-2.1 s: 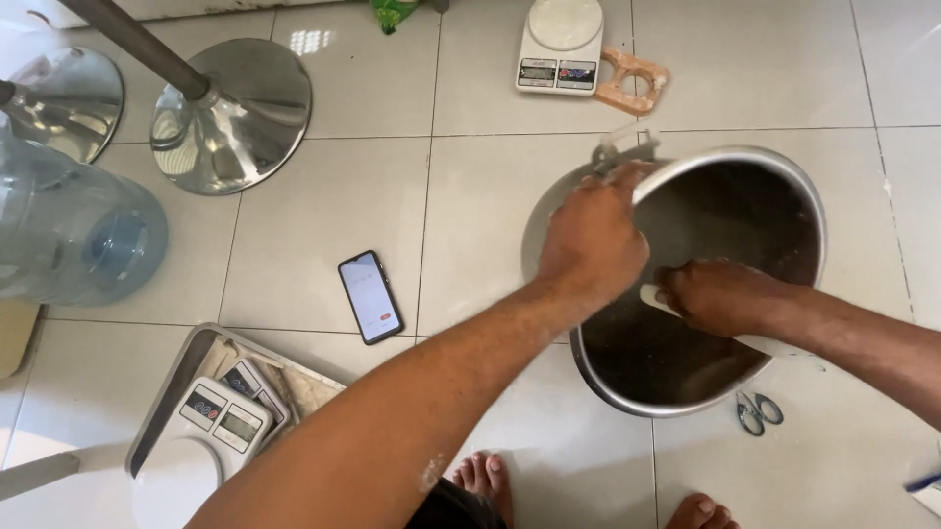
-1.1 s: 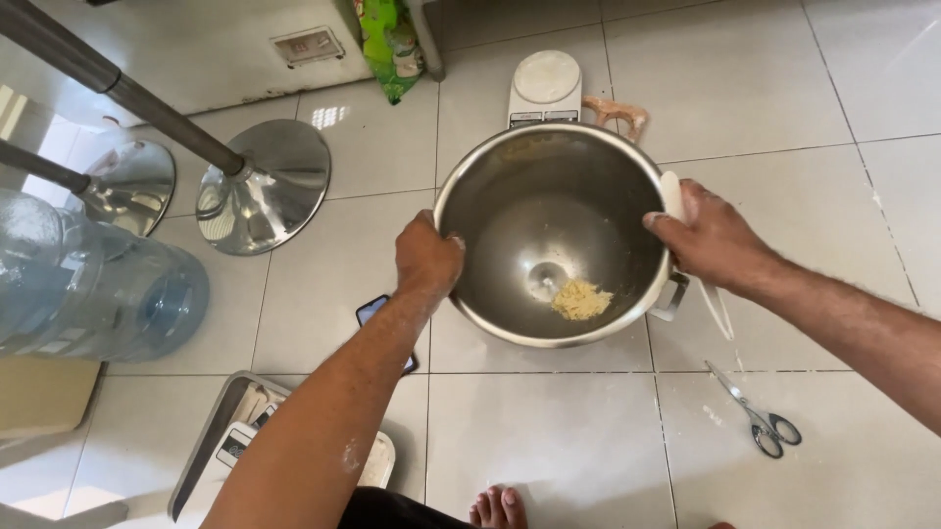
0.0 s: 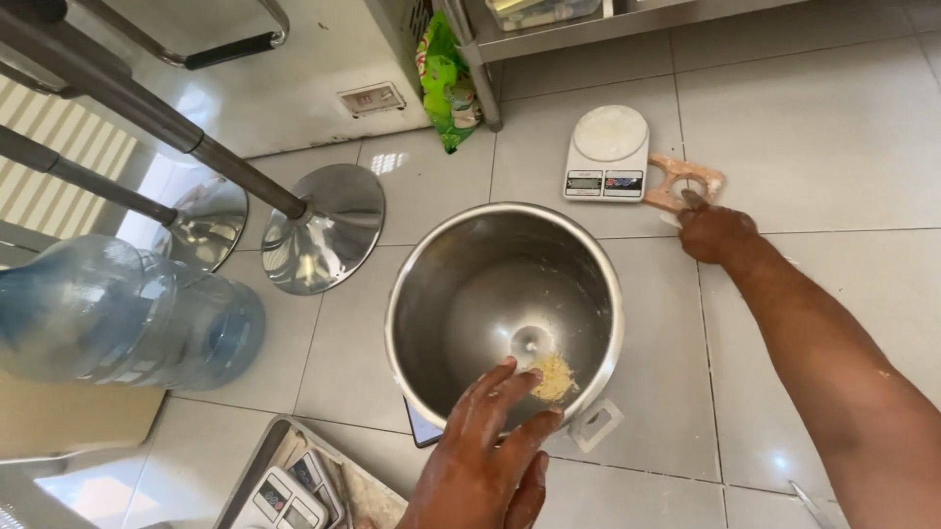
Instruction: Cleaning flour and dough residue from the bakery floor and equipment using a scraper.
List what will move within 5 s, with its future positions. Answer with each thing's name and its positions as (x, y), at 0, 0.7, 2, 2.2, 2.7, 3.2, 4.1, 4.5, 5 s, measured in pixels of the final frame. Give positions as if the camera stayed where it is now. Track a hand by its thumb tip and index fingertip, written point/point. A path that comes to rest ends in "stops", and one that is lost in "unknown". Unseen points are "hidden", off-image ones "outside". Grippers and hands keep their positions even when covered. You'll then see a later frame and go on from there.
white plastic spatula scraper: (681, 225) (714, 390) (832, 391) (810, 397) (801, 390) (796, 383) (786, 384) (778, 378) (765, 387)
white digital kitchen scale: (607, 153) (684, 262) (741, 408) (738, 408) (735, 405) stops
orange plastic holder with round holes: (681, 184) (728, 340) (732, 517) stops
left hand: (535, 446)/(554, 414) outside (716, 449)/(657, 407) (709, 446)/(662, 392) stops
right hand: (688, 229)/(680, 216) (728, 391)/(727, 368) (841, 411)/(831, 369) (821, 415)/(810, 376) (813, 403)/(799, 369) (806, 399)/(790, 366) (797, 405)/(779, 370) (797, 393)/(777, 360) (783, 400)/(766, 369)

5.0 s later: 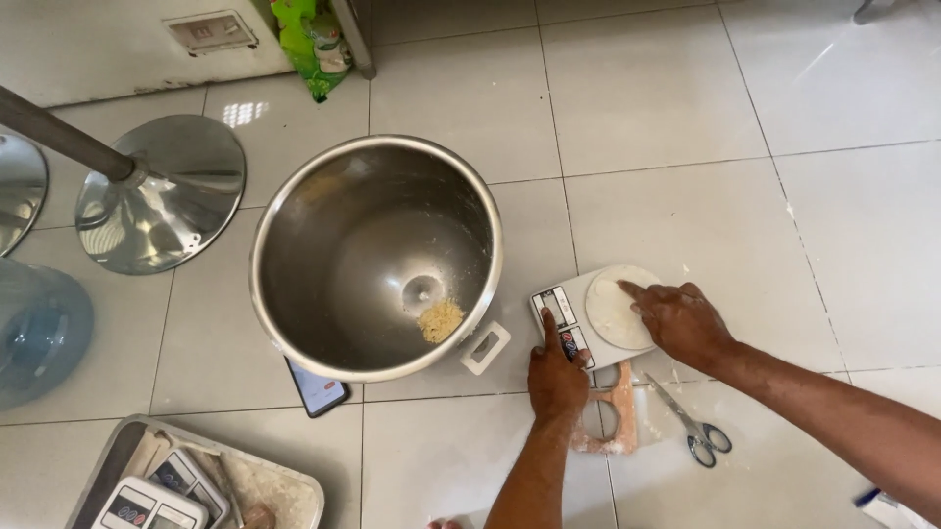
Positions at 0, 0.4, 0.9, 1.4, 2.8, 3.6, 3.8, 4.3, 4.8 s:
white plastic spatula scraper: (626, 298) (633, 286) (628, 298) (620, 322) (653, 304) (642, 319) (628, 331) (626, 326) (606, 280)
right hand: (640, 307)/(626, 283) (644, 304)/(629, 282) (642, 314)/(626, 289) (637, 331)/(618, 306) (659, 319)/(649, 300) (648, 331)/(640, 314) (643, 336)/(634, 321) (638, 329)/(628, 312) (624, 295)/(610, 274)

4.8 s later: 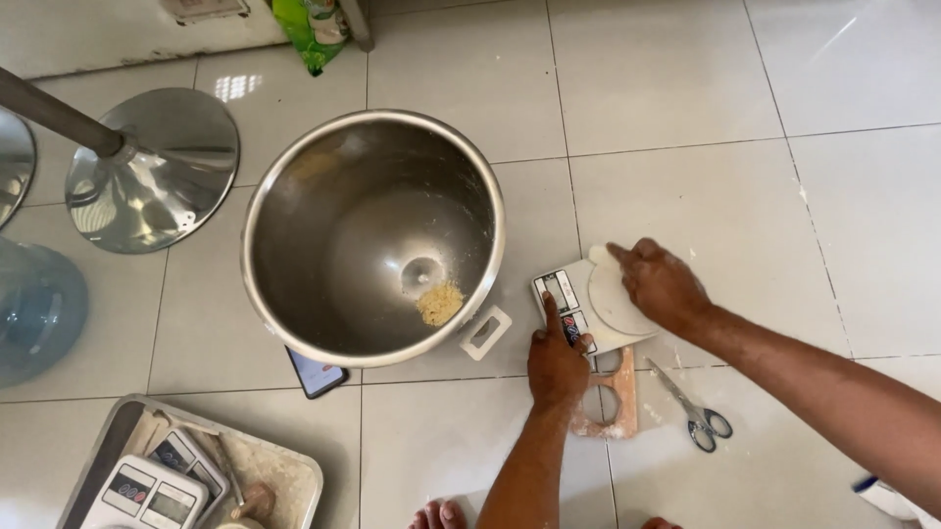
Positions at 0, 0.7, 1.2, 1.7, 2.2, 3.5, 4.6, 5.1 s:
white plastic spatula scraper: (609, 263) (612, 280) (657, 254) (662, 287) (640, 310) (608, 333) (605, 335) (636, 286)
right hand: (626, 279)/(613, 257) (630, 302)/(610, 277) (666, 258)/(660, 236) (670, 298)/(659, 270) (653, 327)/(635, 303) (623, 336)/(607, 312) (613, 344)/(603, 317) (636, 306)/(633, 283)

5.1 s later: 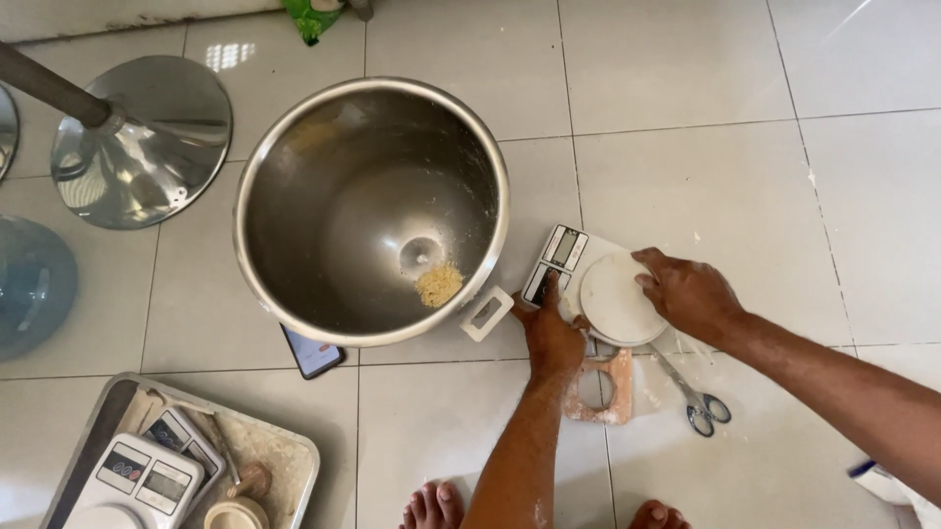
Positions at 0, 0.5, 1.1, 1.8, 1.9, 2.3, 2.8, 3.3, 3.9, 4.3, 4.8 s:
white plastic spatula scraper: (638, 270) (624, 318) (611, 338) (653, 293) (650, 295) (638, 315) (650, 302) (648, 299) (645, 303) (645, 322) (649, 300)
left hand: (582, 325)/(553, 277) (584, 325)/(555, 279) (582, 324)/(553, 277) (569, 317)/(563, 290) (573, 320)/(572, 291) (590, 324)/(587, 291) (592, 323)/(587, 287) (630, 354)/(602, 278) stops
right hand: (638, 290)/(635, 267) (645, 326)/(634, 311) (626, 340)/(620, 326) (663, 298)/(663, 287) (663, 304)/(661, 289) (651, 318)/(644, 300) (660, 312)/(654, 290) (661, 310)/(654, 291) (652, 323)/(648, 303) stops

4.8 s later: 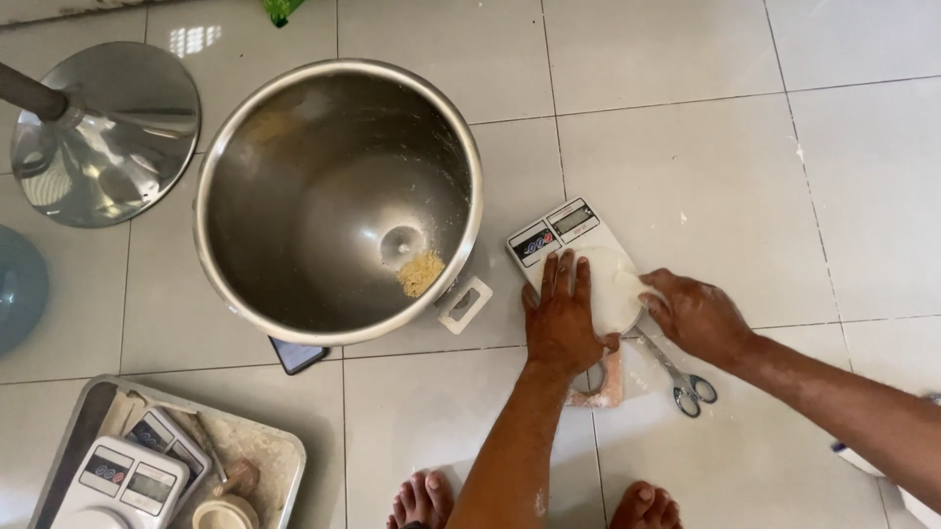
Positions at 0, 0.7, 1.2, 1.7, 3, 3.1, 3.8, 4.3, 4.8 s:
white plastic spatula scraper: (637, 287) (618, 304) (599, 319) (635, 240) (613, 317) (612, 318) (619, 302) (597, 340) (608, 312)
white digital kitchen scale: (576, 269) (575, 272) (575, 271) (581, 275) (593, 290) stops
left hand: (616, 344)/(584, 268) (601, 347)/(578, 267) (599, 347)/(574, 265) (591, 349)/(576, 268) (597, 357)/(593, 292) (597, 358)/(591, 291) (585, 372)/(587, 291) (585, 371)/(572, 281) (583, 371)/(570, 282)
right hand: (644, 311)/(639, 290) (625, 320)/(621, 305) (615, 325)/(605, 310) (639, 254)/(641, 234) (626, 318)/(618, 307) (626, 317)/(619, 306) (627, 315)/(622, 303) (615, 340)/(607, 329) (617, 325)/(612, 311)

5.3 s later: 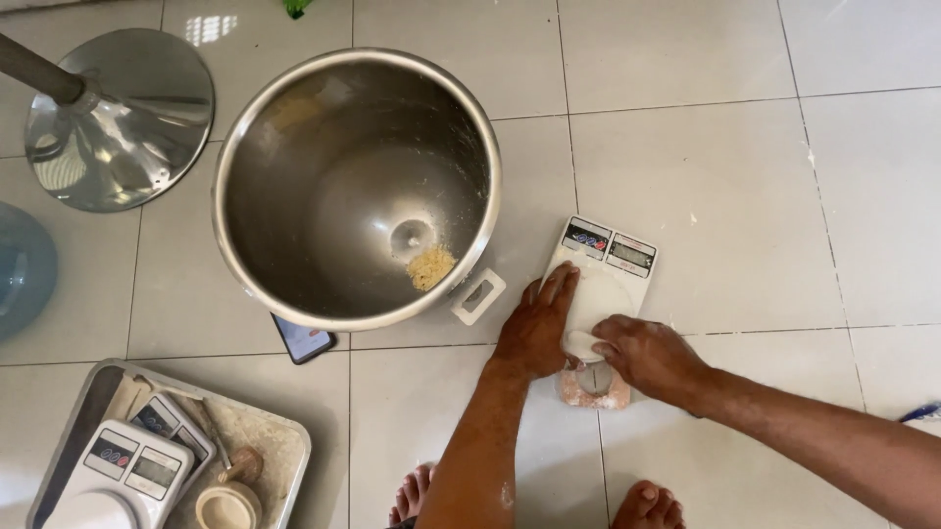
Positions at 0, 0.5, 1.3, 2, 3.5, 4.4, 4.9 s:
white plastic spatula scraper: (591, 342) (601, 308) (632, 246) (651, 244) (726, 322) (746, 291) (741, 320)
white digital kitchen scale: (600, 287) (599, 286) (598, 286) (595, 289) (653, 268) (664, 272) (617, 272)
right hand: (607, 336)/(599, 325) (608, 324)/(606, 312) (642, 254)/(639, 246) (627, 248)/(644, 245) (697, 203)/(656, 231) (703, 213)/(702, 235) (668, 239)/(660, 276)

